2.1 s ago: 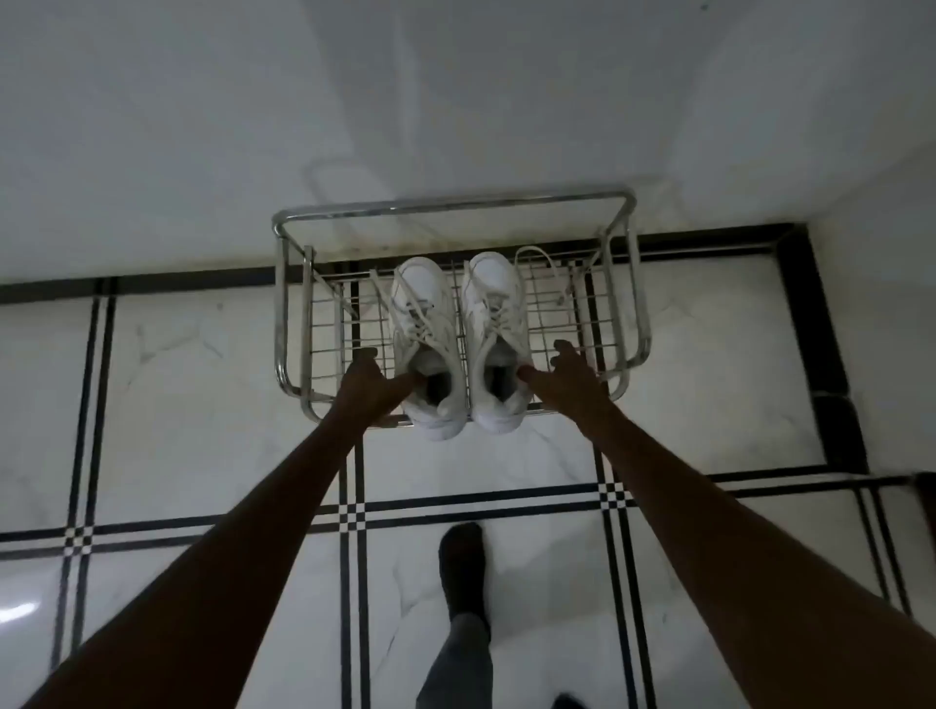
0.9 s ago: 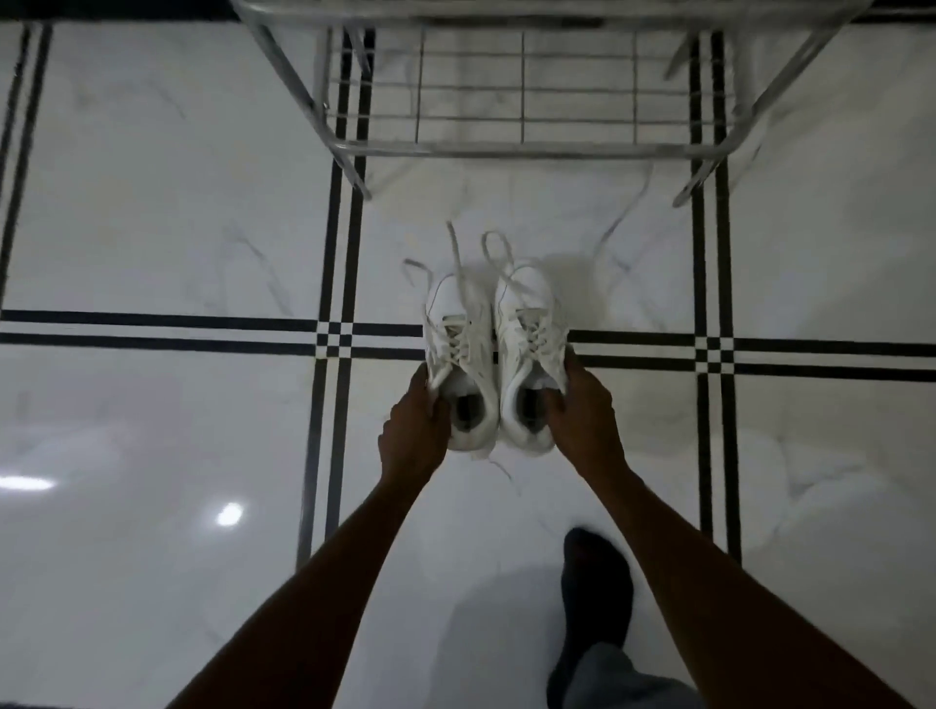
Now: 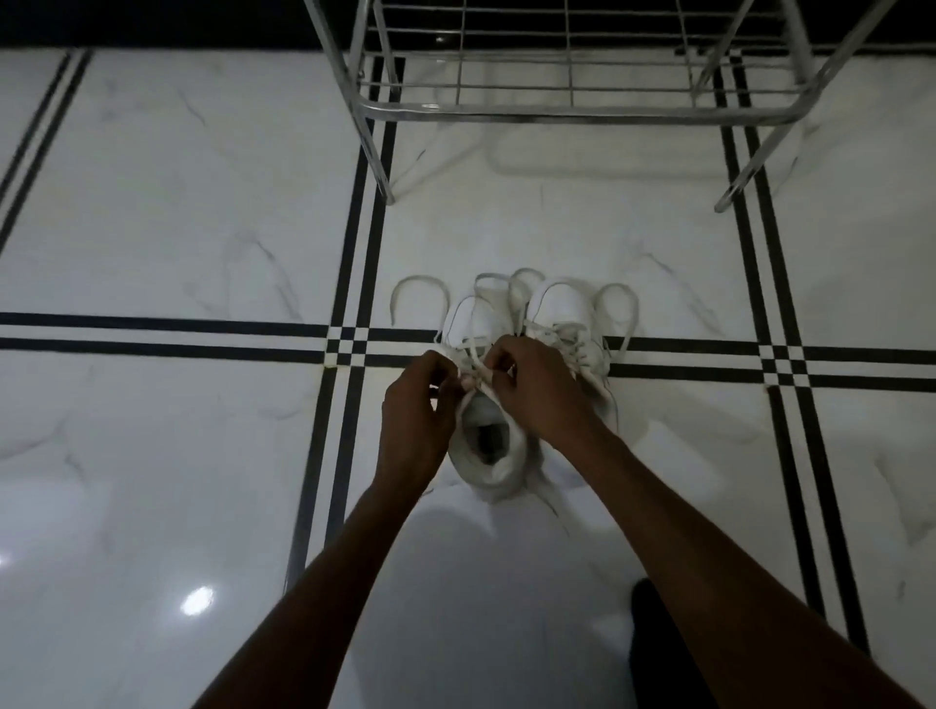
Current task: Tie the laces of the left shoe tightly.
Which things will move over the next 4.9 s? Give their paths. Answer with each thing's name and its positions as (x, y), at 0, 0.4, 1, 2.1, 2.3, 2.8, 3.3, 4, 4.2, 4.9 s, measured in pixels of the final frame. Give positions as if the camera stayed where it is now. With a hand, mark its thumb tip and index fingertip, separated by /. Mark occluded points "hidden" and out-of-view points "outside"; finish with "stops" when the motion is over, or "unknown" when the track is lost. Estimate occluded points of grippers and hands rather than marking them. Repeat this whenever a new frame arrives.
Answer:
white sneaker: (484, 395) (469, 411) (459, 431) (462, 422) (461, 418) (461, 416) (460, 415) (450, 438) (443, 450) (446, 446)
left hand: (465, 378)/(458, 382) (436, 390)/(439, 392) (425, 319)/(447, 340) (389, 374)/(398, 373) (353, 423)/(348, 418) (421, 389)/(432, 383) (387, 421)/(411, 415) (401, 404)/(409, 418) (400, 358)/(416, 385) (424, 379)/(436, 353)
right hand: (495, 371)/(491, 367) (499, 374)/(506, 374) (424, 404)/(419, 411) (523, 346)/(521, 359) (538, 363)/(552, 377) (493, 391)/(477, 385) (514, 398)/(507, 395) (499, 408)/(501, 412) (491, 335)/(472, 358) (437, 386)/(432, 383)

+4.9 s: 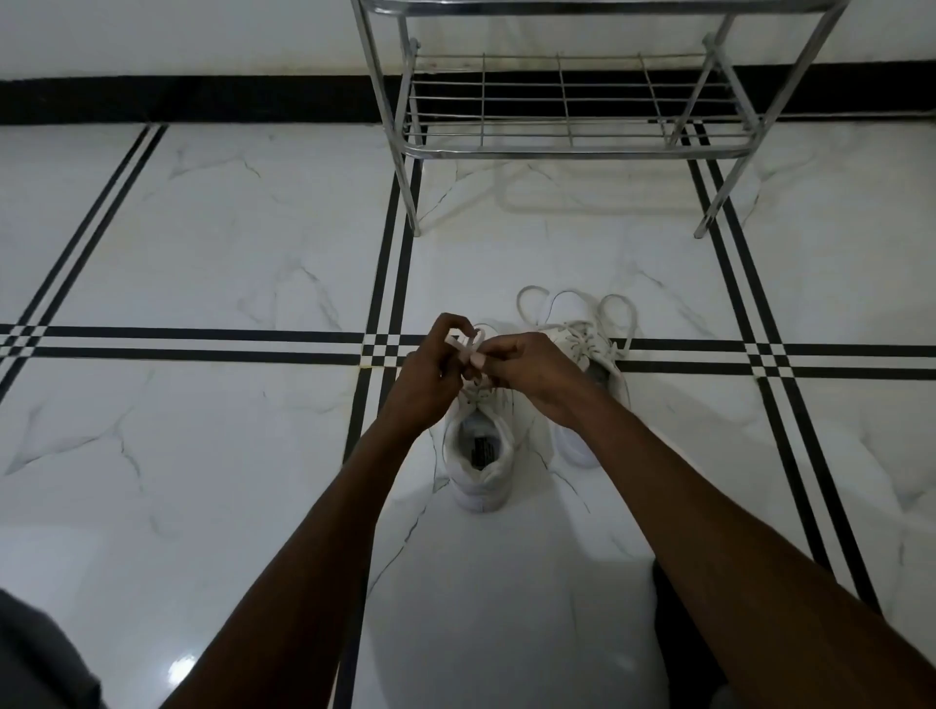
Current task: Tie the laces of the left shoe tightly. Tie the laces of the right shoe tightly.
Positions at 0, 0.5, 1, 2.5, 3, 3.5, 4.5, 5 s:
white sneaker: (478, 415) (478, 420) (478, 424) (482, 416) (453, 397) (465, 389) stops
white sneaker: (589, 367) (589, 367) (589, 367) (589, 367) (589, 367) (620, 372) (578, 400) (597, 408)
left hand: (459, 357)/(469, 334) (461, 369)/(434, 343) (469, 372)/(481, 348) (421, 412)/(435, 412) (408, 359)/(417, 365) (593, 350)/(584, 348) (539, 364)/(530, 369) (553, 308)/(556, 333)
right hand: (471, 359)/(466, 360) (473, 370)/(473, 371) (485, 360)/(486, 354) (524, 415)/(523, 419) (513, 399)/(497, 382) (602, 348)/(607, 356) (567, 369)/(567, 365) (535, 370)/(539, 385)

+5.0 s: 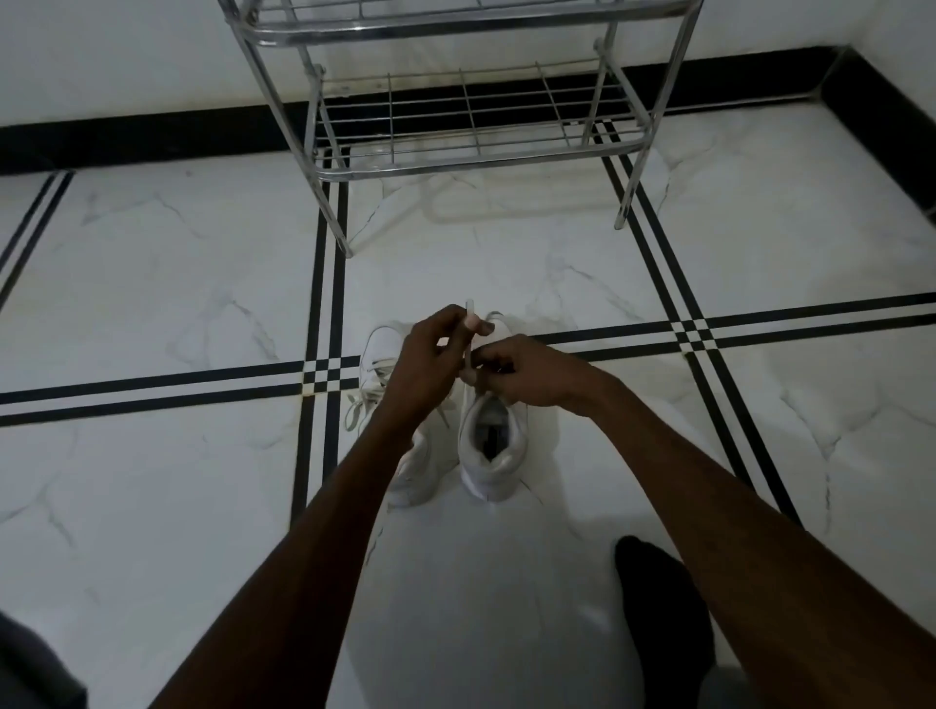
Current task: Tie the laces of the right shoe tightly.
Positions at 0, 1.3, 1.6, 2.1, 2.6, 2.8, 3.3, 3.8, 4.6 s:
left hand: (473, 314)/(481, 336) (388, 349)/(374, 341) (464, 379)/(479, 376) (438, 412)/(457, 389) (454, 396)/(476, 390) (434, 401)/(458, 402) (450, 401)/(471, 398) (473, 325)/(493, 353) (488, 351)/(479, 328)
right hand: (465, 375)/(472, 389) (545, 374)/(569, 401) (520, 389)/(513, 384) (560, 399)/(540, 392) (541, 394)/(531, 383) (545, 389)/(534, 385) (541, 392)/(537, 396) (548, 313)/(538, 332) (498, 333)/(494, 340)

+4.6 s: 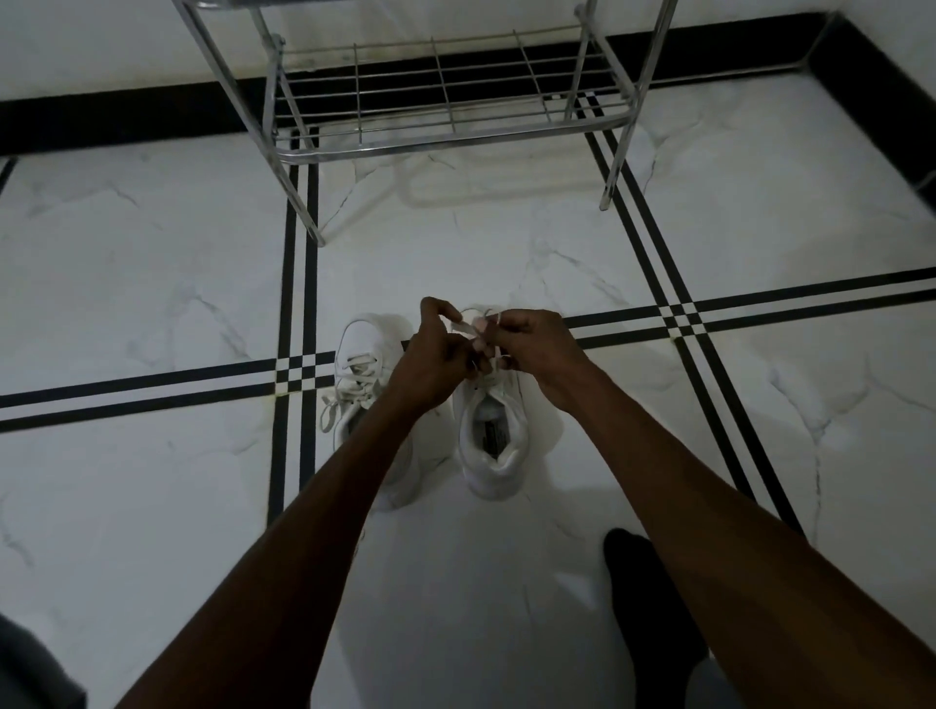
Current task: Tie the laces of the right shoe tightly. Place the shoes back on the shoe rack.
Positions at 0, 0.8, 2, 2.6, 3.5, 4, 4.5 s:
white sneaker: (367, 405) (367, 405) (367, 405) (368, 416) (376, 250) outside outside
white sneaker: (491, 402) (488, 399) (487, 404) (486, 403) (478, 274) outside outside
left hand: (469, 345)/(458, 321) (461, 350)/(470, 344) (436, 389)/(455, 387) (366, 359)/(335, 345) (358, 311)/(344, 279) outside outside
right hand: (478, 325)/(475, 332) (501, 350)/(507, 344) (544, 387)/(529, 384) (482, 419)/(504, 378) (500, 301)/(506, 255) outside outside

